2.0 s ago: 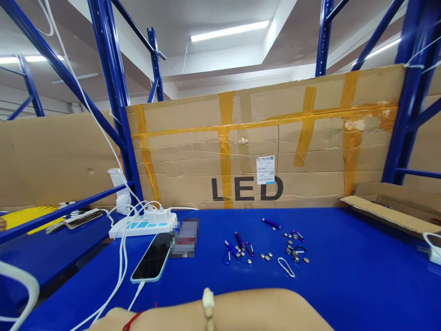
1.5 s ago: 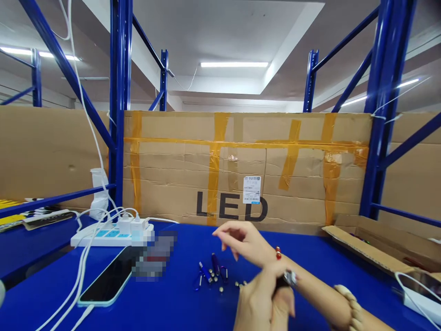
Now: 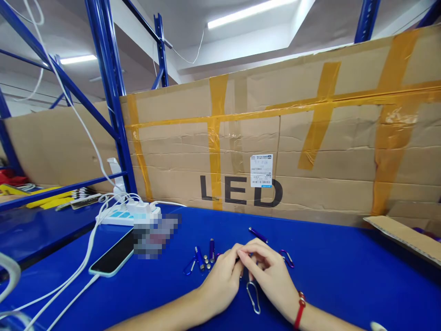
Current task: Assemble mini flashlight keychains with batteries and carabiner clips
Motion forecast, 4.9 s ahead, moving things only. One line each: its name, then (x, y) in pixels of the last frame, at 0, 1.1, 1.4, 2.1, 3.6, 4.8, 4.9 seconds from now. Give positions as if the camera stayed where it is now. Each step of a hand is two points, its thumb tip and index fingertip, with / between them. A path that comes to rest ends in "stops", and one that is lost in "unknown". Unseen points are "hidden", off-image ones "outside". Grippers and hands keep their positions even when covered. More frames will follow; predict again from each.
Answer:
black mini flashlight: hidden (230, 252) (234, 251) (230, 261) (211, 251) (220, 259) (227, 265)
green mini flashlight body: hidden hidden hidden hidden hidden outside (434, 203)
left hand: (245, 250)/(253, 262) (237, 250)/(244, 250) (240, 251)/(246, 249) (245, 254)/(231, 270) (225, 246)/(212, 256) (235, 254)/(220, 265) (245, 272)/(223, 271)
right hand: (239, 252)/(236, 256) (228, 250)/(231, 240) (249, 247)/(246, 235) (258, 260)/(253, 257) (374, 224)/(371, 218) (433, 217)/(436, 223) (424, 206)/(418, 204)

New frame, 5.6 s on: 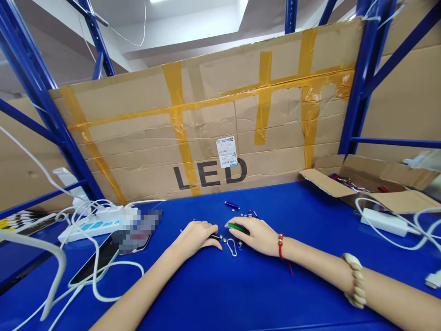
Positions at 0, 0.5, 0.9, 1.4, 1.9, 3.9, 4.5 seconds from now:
black mini flashlight: (214, 237) (215, 234) (216, 228) hidden hidden hidden hidden
green mini flashlight body: (238, 228) (257, 212) (241, 217) (222, 219) (218, 233) stops
left hand: (224, 248)/(214, 236) (224, 245)/(217, 235) (223, 231)/(220, 227) (202, 214)/(201, 224) (201, 208)/(206, 202) (217, 225)/(220, 219) (219, 230)/(222, 230)
right hand: (231, 228)/(226, 227) (242, 207)/(239, 208) (236, 220)/(229, 212) (217, 223)/(221, 227) (206, 221)/(200, 211) (344, 169)/(346, 172) (262, 197)/(267, 201)

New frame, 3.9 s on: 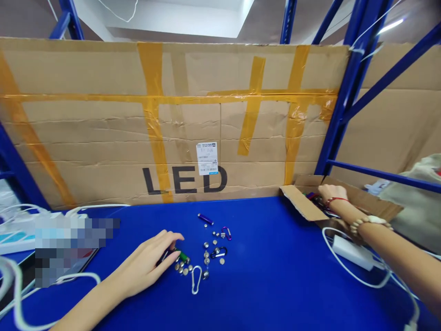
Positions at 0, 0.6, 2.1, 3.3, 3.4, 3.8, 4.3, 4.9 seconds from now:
green mini flashlight body: (182, 257) (184, 255) (169, 240) (177, 232) (178, 233) (176, 236) (177, 232) (182, 237)
green carabiner clip: hidden (232, 218) (187, 245) stops
left hand: (177, 251)/(184, 242) (180, 257)/(185, 256) (172, 248)/(167, 246) (172, 243)/(177, 237) (172, 246)/(178, 240) (172, 247)/(179, 240) (173, 244)/(177, 237) (176, 249)/(182, 241)
right hand: (318, 191)/(320, 193) (237, 217)/(242, 221) (178, 270)/(177, 265) (177, 236)/(179, 231) (173, 241)/(177, 235) (171, 247)/(176, 244) (187, 257)/(192, 253) (191, 259)/(190, 253)

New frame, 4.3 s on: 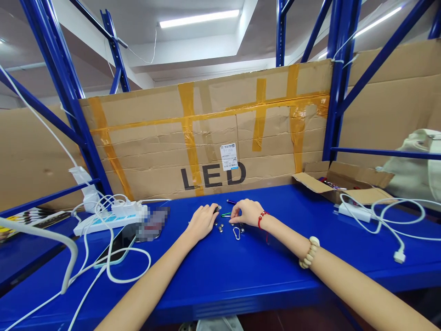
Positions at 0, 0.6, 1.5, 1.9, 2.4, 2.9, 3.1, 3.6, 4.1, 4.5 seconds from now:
right hand: (229, 220)/(232, 218) (232, 223)/(229, 220) (223, 205)/(223, 205) (221, 210)/(224, 210) (222, 224)/(220, 221) (223, 226)/(225, 225) (224, 224)/(226, 222) (221, 207)/(221, 208) (234, 214)/(239, 213) (236, 219)/(241, 218)

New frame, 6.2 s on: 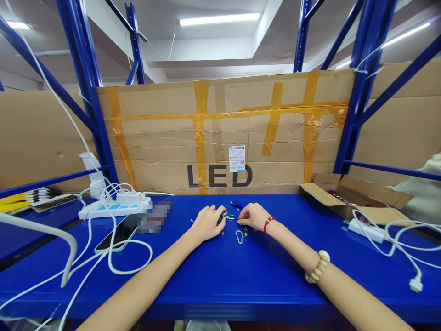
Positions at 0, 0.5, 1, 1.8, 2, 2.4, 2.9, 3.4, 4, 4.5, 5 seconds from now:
green mini flashlight body: (222, 217) (222, 216) (222, 207) (225, 209) (227, 211) (228, 212) (226, 208) (224, 206) (227, 215) (228, 216) (229, 220)
silver button battery: hidden (234, 216) (230, 204) (228, 208) (231, 211) (230, 212) hidden hidden hidden hidden hidden
left hand: (224, 217)/(225, 213) (224, 217)/(224, 213) (223, 210)/(224, 209) (224, 212)/(226, 212) (226, 214)/(230, 212) (226, 215)/(231, 212) (226, 210)/(231, 204) (223, 209)/(227, 203) (227, 216)/(231, 216) (227, 219)/(228, 220) (227, 224)/(227, 227)
right hand: (239, 222)/(238, 222) (235, 217)/(235, 218) (231, 202)/(230, 203) (227, 209)/(228, 210) (229, 213)/(231, 214) (229, 214)/(231, 215) (228, 207)/(230, 209) (229, 207)/(229, 205) (231, 212)/(232, 214) (231, 214)/(234, 217) (230, 221)/(235, 224)

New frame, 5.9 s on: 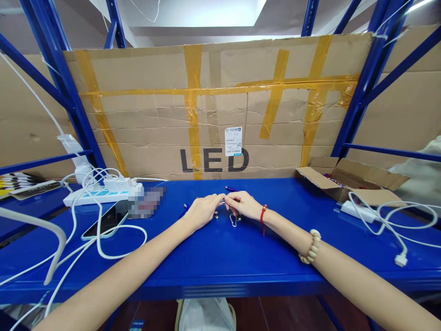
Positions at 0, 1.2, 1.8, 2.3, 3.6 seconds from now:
left hand: (219, 203)/(224, 199) (229, 207)/(230, 205) (223, 199)/(224, 196) (225, 200)/(225, 199) (228, 203)/(226, 204)
right hand: (222, 198)/(229, 210) (227, 201)/(230, 205) (232, 207)/(237, 207) (257, 250)/(247, 232) (245, 215)/(241, 211)

